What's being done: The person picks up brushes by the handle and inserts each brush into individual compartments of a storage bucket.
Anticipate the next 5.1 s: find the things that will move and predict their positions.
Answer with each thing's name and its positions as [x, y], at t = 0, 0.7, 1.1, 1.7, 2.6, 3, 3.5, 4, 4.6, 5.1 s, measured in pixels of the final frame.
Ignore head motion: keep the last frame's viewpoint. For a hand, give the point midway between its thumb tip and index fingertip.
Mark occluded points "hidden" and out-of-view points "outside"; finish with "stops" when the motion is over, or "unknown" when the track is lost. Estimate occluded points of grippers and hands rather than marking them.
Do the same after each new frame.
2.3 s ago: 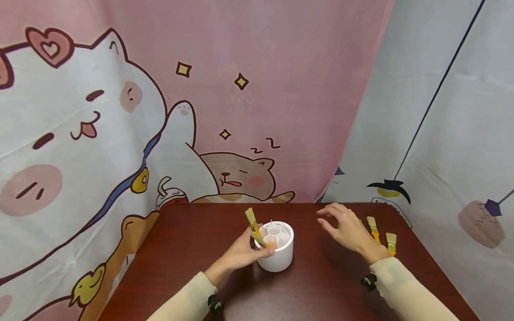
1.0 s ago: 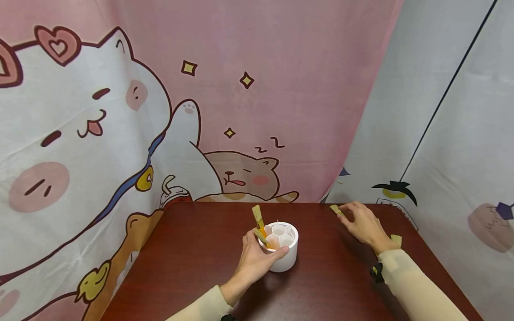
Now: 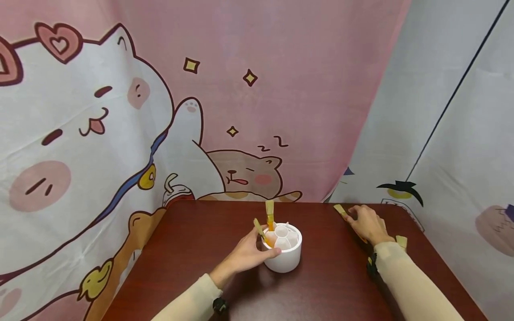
yellow-handled paintbrush: [347, 218] [348, 219] [348, 219] [346, 221] [343, 218] [338, 217] [333, 216] [329, 216] [323, 216] [318, 216]
right hand: [353, 215] [352, 216] [351, 217] [350, 218] [345, 218] [341, 217] [336, 216] [333, 217] [327, 217] [322, 217]

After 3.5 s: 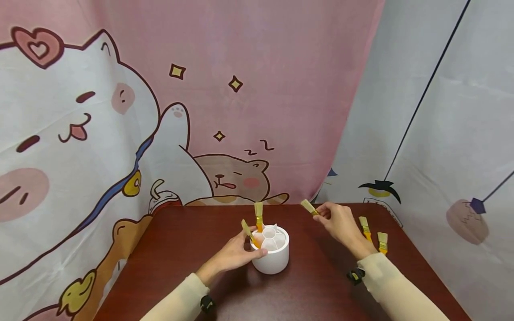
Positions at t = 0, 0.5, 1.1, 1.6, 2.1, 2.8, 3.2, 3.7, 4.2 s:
yellow-handled paintbrush: [318, 215] [314, 215] [309, 215] [304, 216] [301, 217] [294, 223] [285, 225] [273, 226] [269, 230]
right hand: [322, 216] [318, 216] [313, 216] [309, 217] [305, 218] [296, 221] [288, 223] [278, 226] [274, 227]

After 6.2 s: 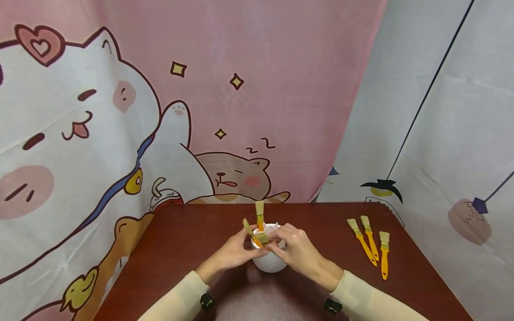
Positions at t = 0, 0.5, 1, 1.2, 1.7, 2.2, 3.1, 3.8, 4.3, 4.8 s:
right hand: [273, 245] [274, 247] [274, 247] [274, 247] [278, 246] [279, 248] [282, 246] [297, 241] [307, 237] [320, 231]

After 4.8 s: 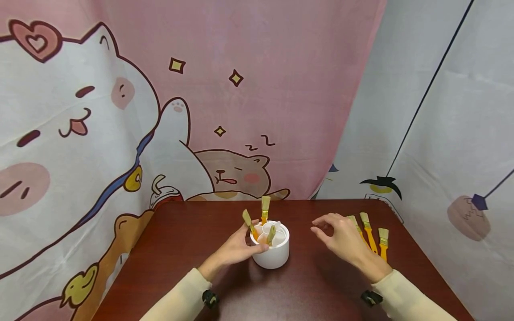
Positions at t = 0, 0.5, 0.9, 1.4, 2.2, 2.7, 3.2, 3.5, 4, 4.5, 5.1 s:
right hand: [319, 228] [333, 221] [341, 218] [347, 219] [355, 221] [363, 225] [364, 231] [364, 233] [364, 233] [361, 232] [359, 230]

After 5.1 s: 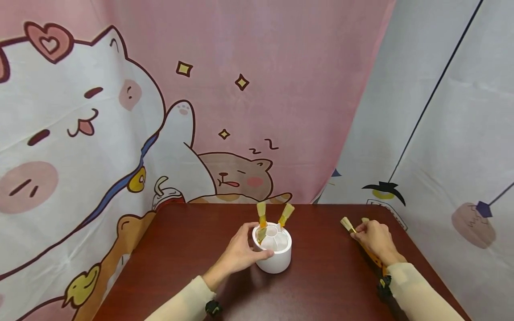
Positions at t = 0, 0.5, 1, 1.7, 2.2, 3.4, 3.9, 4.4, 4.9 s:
yellow-handled paintbrush: [357, 239] [354, 236] [348, 232] [338, 230] [329, 229] [304, 226] [288, 228] [279, 232] [274, 238]
right hand: [362, 235] [356, 231] [349, 228] [341, 225] [333, 224] [310, 227] [296, 229] [286, 232] [282, 237]

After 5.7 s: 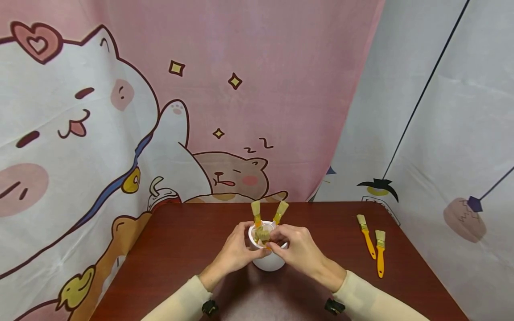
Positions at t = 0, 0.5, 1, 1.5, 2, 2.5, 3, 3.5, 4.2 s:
right hand: [275, 243] [272, 247] [272, 247] [286, 240] [313, 223] [334, 216] [346, 214] [353, 218] [367, 222]

